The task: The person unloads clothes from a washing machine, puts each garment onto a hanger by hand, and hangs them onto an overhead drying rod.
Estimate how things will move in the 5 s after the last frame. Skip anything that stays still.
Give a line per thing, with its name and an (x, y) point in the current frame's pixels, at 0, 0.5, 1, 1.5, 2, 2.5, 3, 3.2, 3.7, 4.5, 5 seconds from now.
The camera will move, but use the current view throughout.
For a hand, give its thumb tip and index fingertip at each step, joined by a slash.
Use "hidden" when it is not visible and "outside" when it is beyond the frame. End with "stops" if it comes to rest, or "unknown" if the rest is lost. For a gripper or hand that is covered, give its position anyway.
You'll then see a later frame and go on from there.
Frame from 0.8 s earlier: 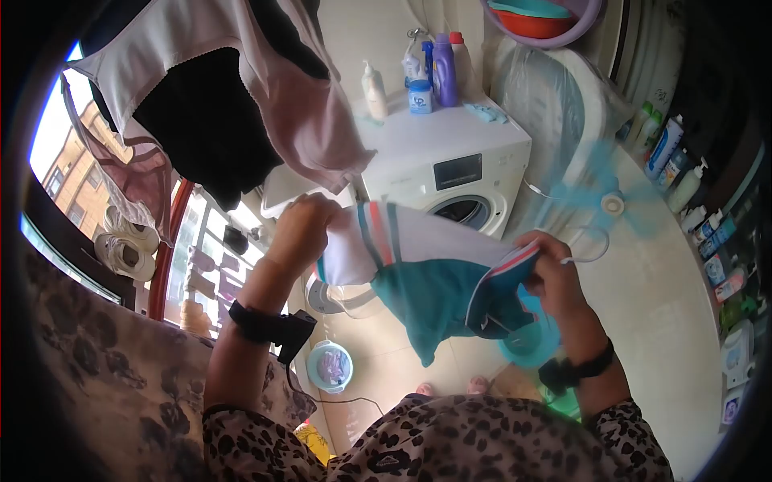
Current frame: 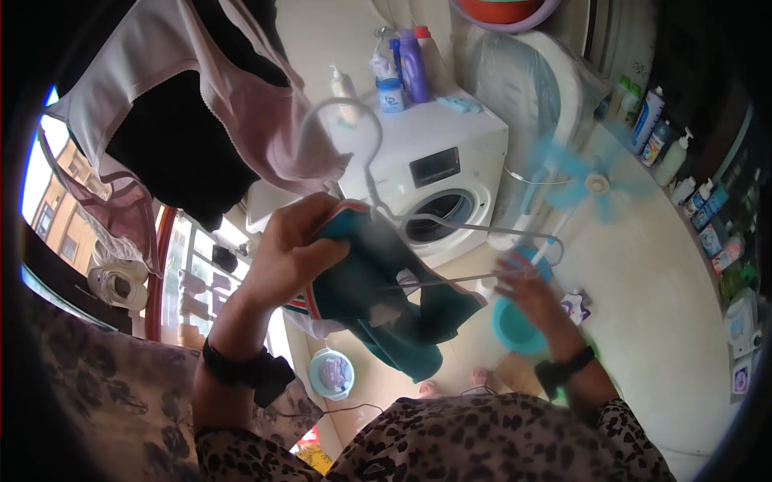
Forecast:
teal and white polo shirt: (380, 289) (395, 275) (390, 247) (395, 228) (329, 160) (126, 58) (174, 117) (191, 157) stops
white clothes hanger: (404, 241) (335, 241) (304, 200) (321, 141) hidden hidden hidden hidden hidden hidden hidden
round washing machine door: (320, 308) (320, 308) (320, 308) (320, 308) (320, 308) (320, 308) (320, 308) (320, 308) (320, 308) (362, 285) (411, 304)
left hand: (340, 250)/(357, 225) (301, 248)/(302, 221) (286, 235)/(284, 210) (214, 215)/(231, 188) (74, 217)/(64, 197) unknown
right hand: (524, 278)/(510, 253) (501, 207)/(494, 205) (506, 188)/(503, 140) (520, 98)/(527, 95) unknown

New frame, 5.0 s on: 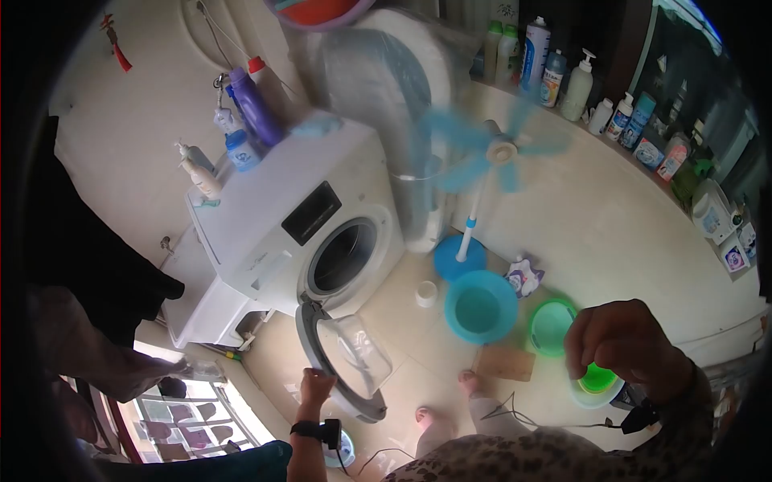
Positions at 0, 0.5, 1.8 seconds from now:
round washing machine door: (344, 359) (369, 299) (347, 266)
left hand: (333, 379)/(318, 375) (405, 350)/(393, 345) outside
right hand: (598, 360)/(592, 367) (599, 393)/(595, 385) (580, 425)/(577, 426)

